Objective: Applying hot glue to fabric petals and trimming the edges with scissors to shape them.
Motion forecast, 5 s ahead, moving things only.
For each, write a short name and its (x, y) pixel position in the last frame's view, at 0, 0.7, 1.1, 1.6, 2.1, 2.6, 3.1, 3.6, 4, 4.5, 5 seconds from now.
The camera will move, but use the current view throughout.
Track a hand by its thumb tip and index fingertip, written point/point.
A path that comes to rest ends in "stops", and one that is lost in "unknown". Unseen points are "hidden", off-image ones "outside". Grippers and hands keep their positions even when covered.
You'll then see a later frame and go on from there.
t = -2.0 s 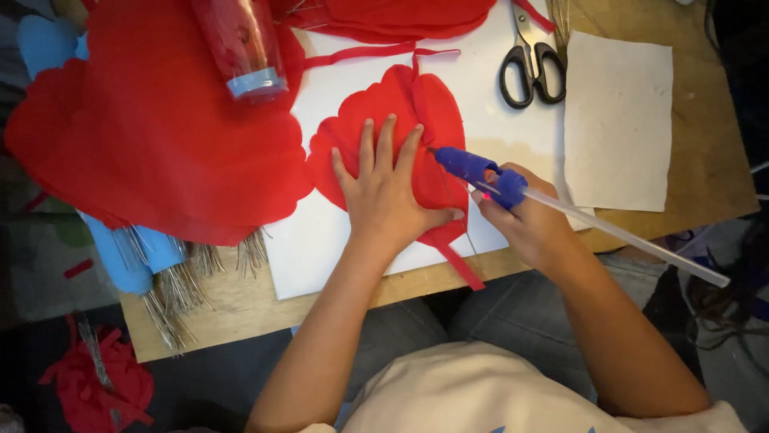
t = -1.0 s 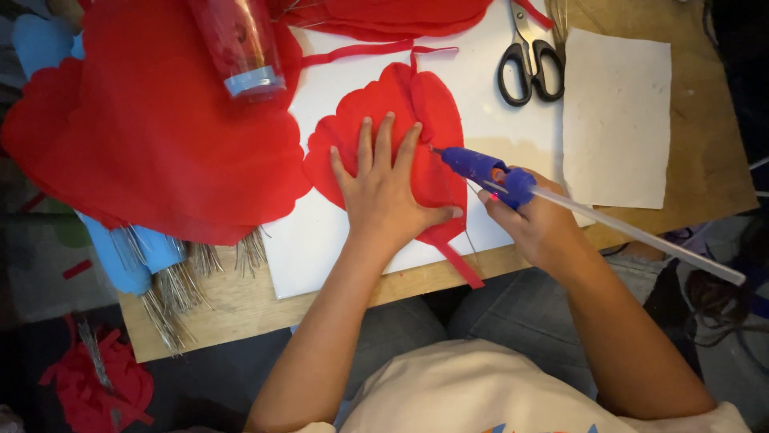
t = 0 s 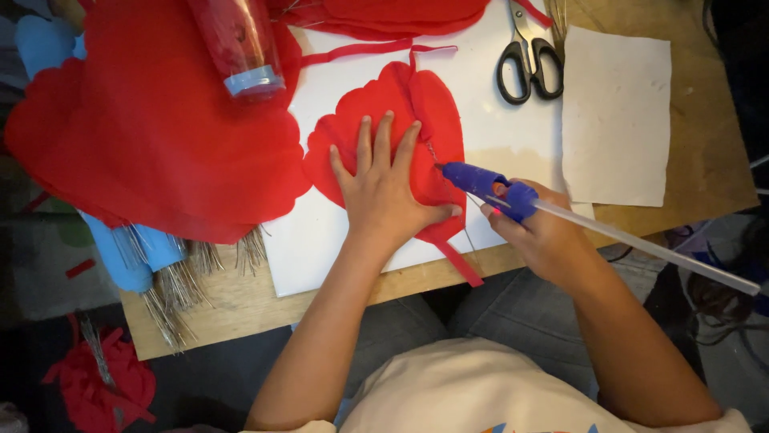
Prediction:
blue hot glue gun: (497, 191) (506, 195) (508, 199) (498, 215) (647, 146) (649, 153) stops
narrow red fabric strip: (416, 95) (416, 95) (416, 95) (416, 95) (416, 95) (416, 95) (418, 99) (446, 161) (443, 173) stops
left hand: (460, 211)/(414, 124) (460, 210)/(415, 125) (460, 211)/(414, 125) (461, 212)/(415, 125) (458, 216)/(415, 124) (461, 213)/(407, 123) (459, 212)/(416, 131) (461, 214)/(417, 127) (454, 212)/(417, 129) (453, 209)/(419, 129) (443, 196)/(419, 130)
right hand: (488, 209)/(499, 216) (496, 214)/(508, 224) (498, 218)/(508, 226) (494, 236)/(512, 228) (645, 189)/(675, 162) (486, 162)/(485, 166) (420, 125)/(426, 123) (446, 182)/(447, 181) (454, 212)/(454, 208) (454, 210)/(454, 204) (453, 232)/(456, 220)

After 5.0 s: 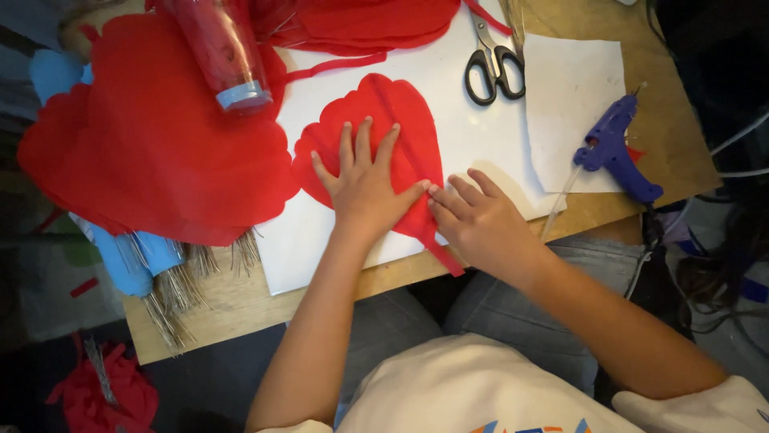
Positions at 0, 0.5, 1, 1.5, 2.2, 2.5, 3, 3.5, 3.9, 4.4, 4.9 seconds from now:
blue hot glue gun: (608, 141) (608, 141) (608, 141) (608, 141) (608, 141) (608, 141) (608, 141) (608, 141) (608, 141) (613, 139) (669, 130)
narrow red fabric strip: (417, 168) (416, 161) (414, 164) (421, 170) (421, 170) (421, 170) (422, 155) (402, 135) stops
left hand: (420, 187)/(396, 129) (426, 190)/(394, 127) (428, 190)/(393, 126) (441, 220)/(417, 146) (446, 229)/(422, 158) (423, 211)/(422, 164) (422, 216)/(419, 165) (438, 226)/(426, 164) (444, 210)/(419, 159) (457, 211)/(422, 160) (461, 221)/(424, 160)
right hand: (432, 220)/(434, 208) (435, 163)/(412, 135) (440, 193)/(418, 166) (445, 217)/(428, 184) (463, 234)/(454, 221) (461, 243)/(469, 233) (421, 131)/(434, 140) (444, 143)/(445, 130) (625, 167)/(636, 148) (606, 171)/(628, 148) (643, 146)/(677, 134)

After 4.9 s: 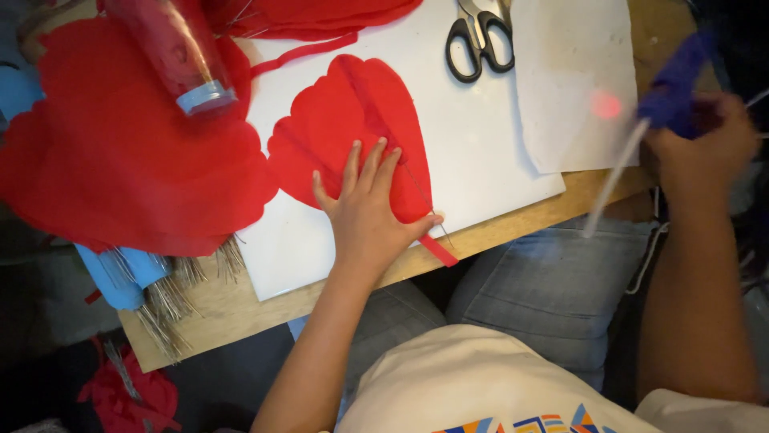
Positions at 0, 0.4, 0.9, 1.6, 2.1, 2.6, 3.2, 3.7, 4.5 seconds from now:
blue hot glue gun: (675, 94) (565, 175) (465, 190) (468, 192) (464, 195) (465, 198) (472, 204) (474, 207) (479, 216)
right hand: (647, 113)/(686, 98) (545, 211)/(567, 185) (449, 208)/(462, 210) (456, 211)/(477, 217) (455, 215)/(479, 221) (455, 219)/(480, 226) (466, 224)/(493, 233) (467, 226)/(492, 237) (471, 234)/(494, 242)

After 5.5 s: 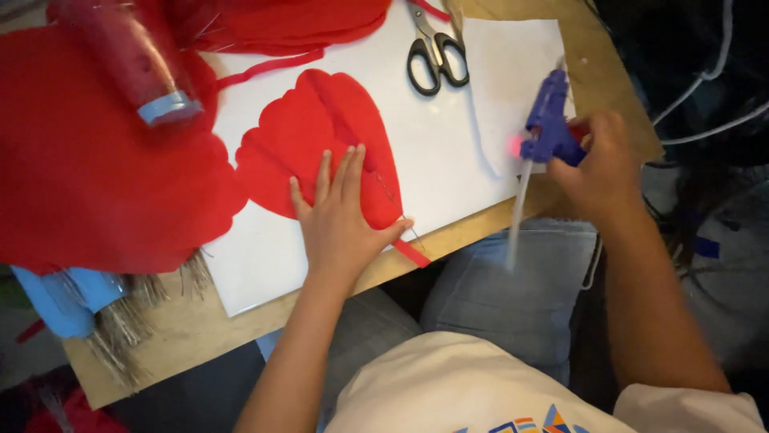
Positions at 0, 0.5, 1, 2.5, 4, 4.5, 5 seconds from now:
blue hot glue gun: (549, 125) (536, 116) (539, 124) stops
narrow red fabric strip: (348, 136) (348, 136) (347, 130) (375, 167) stops
left hand: (411, 224)/(361, 147) (412, 225)/(353, 142) (410, 225)/(336, 143) (403, 219)/(361, 154) (394, 213)/(359, 154) (403, 218)/(362, 152) (413, 243)/(387, 182)
right hand: (556, 161)/(571, 133) (506, 145)/(515, 108) (337, 134)/(366, 142) (401, 220)/(405, 212) (395, 201)/(379, 181) (439, 217)/(412, 201) (435, 230)/(422, 221)

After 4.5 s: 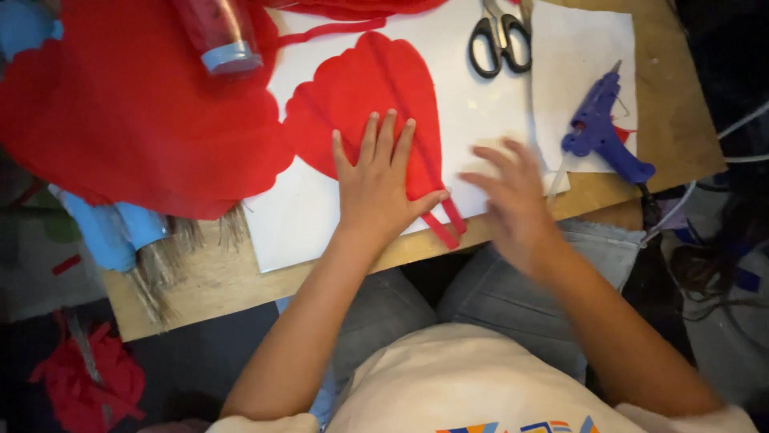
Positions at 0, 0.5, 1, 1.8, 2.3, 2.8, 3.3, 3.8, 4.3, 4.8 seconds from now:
blue hot glue gun: (596, 123) (596, 123) (596, 123) (596, 123) (598, 118) (603, 114) (702, 186) (497, 196) stops
narrow red fabric strip: (415, 142) (415, 142) (412, 133) (409, 122) stops
left hand: (443, 195)/(411, 122) (450, 221)/(432, 155) (452, 230)/(428, 140) (424, 183)/(428, 150) (460, 196)/(429, 152) (461, 199)/(429, 152) (457, 198)/(427, 151) (456, 193)/(424, 151) stops
right hand: (483, 197)/(458, 176) (474, 211)/(462, 200) (439, 159)/(444, 151) (628, 151)/(663, 118) (600, 146)/(625, 118) (605, 146)/(623, 114) (725, 121)/(700, 125) (496, 211)/(504, 216) (492, 212)/(505, 218) (498, 218)/(511, 220)

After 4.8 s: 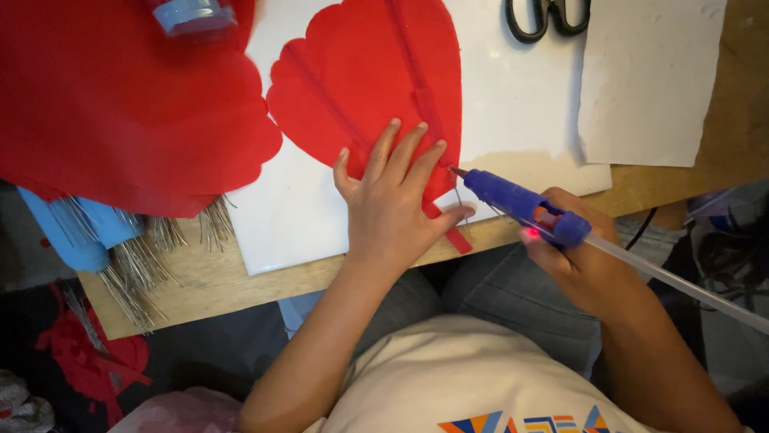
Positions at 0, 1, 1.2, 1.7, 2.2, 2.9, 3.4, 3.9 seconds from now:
blue hot glue gun: (527, 208) (531, 219) (532, 220) (529, 223) (524, 223) (653, 126) (653, 110) (653, 110)
left hand: (477, 204)/(441, 150) (476, 204)/(440, 149) (476, 205)/(441, 150) (477, 206)/(442, 150) (474, 205)/(442, 150) (474, 210)/(435, 132) (475, 211)/(427, 124) (471, 213)/(424, 132)
right hand: (526, 236)/(542, 239) (528, 244)/(540, 245) (532, 248)/(541, 243) (530, 250)/(541, 243) (530, 252)/(539, 240) (633, 161)/(681, 145) (536, 137)/(530, 131) (426, 106)/(442, 109)

